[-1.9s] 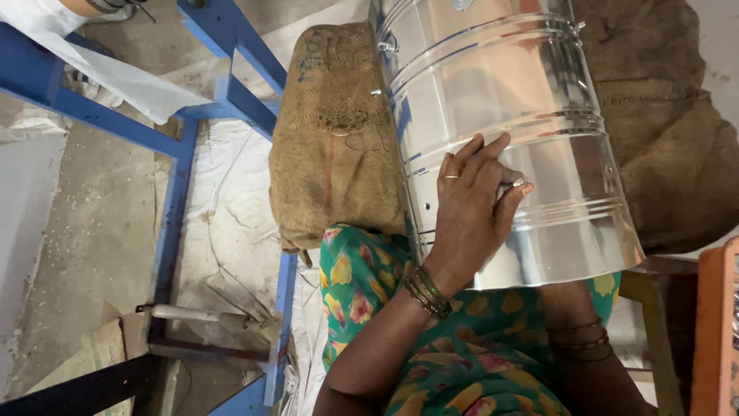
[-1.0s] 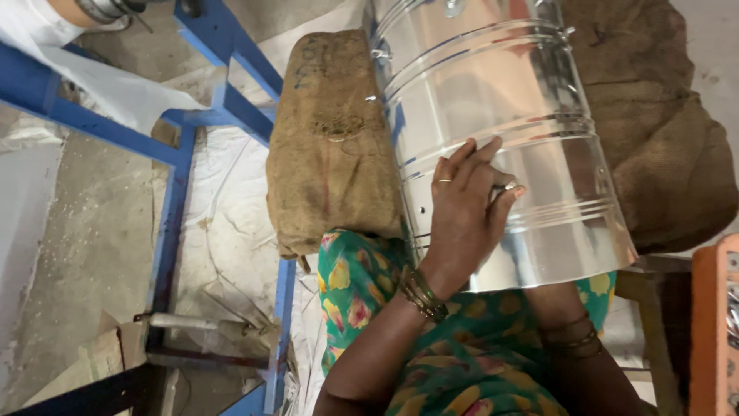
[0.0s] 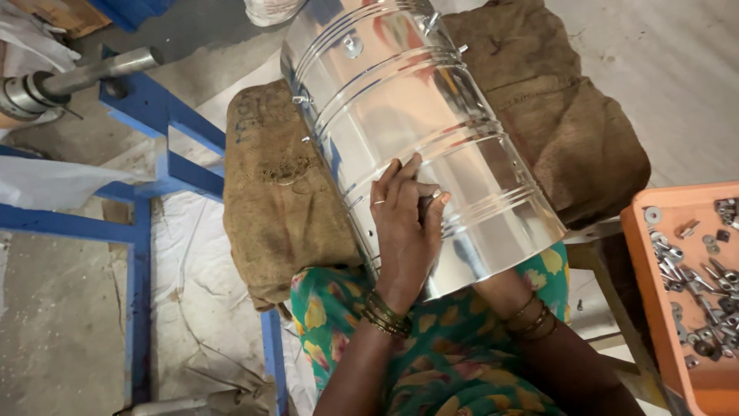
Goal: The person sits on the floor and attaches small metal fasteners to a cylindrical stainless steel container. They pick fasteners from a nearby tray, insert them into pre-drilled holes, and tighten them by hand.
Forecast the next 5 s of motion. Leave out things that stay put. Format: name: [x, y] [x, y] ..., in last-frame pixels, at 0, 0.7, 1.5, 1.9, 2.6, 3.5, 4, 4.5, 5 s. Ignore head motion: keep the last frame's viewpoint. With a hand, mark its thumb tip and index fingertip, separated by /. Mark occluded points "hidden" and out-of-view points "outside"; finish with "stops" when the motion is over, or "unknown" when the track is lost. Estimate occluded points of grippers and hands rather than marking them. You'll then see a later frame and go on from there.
right hand: [459, 236]/[451, 220] [461, 198]/[439, 185] [470, 193]/[457, 177] [467, 203]/[459, 186] [460, 216]/[456, 199] [454, 235]/[455, 217] [449, 226]/[445, 209] [453, 213]/[444, 196] [455, 217]/[442, 200]

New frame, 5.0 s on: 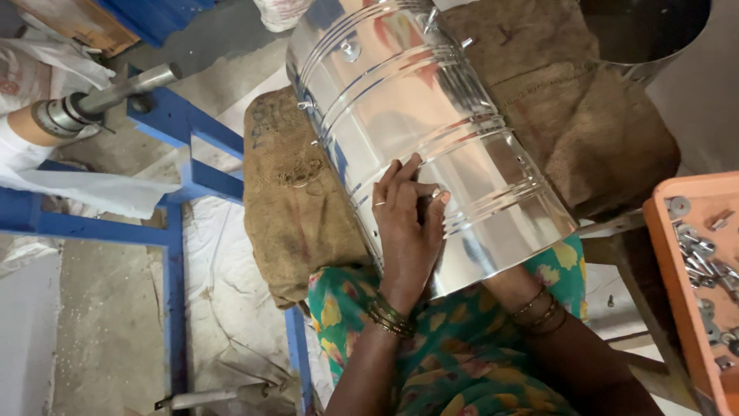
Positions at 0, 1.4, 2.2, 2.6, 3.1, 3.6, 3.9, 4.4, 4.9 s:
right hand: [467, 211]/[454, 194] [466, 220]/[454, 207] [480, 201]/[472, 184] [479, 195]/[471, 178] [479, 196]/[472, 180] [479, 195]/[472, 180] [480, 196]/[471, 181] [480, 203]/[468, 187] [474, 203]/[458, 189]

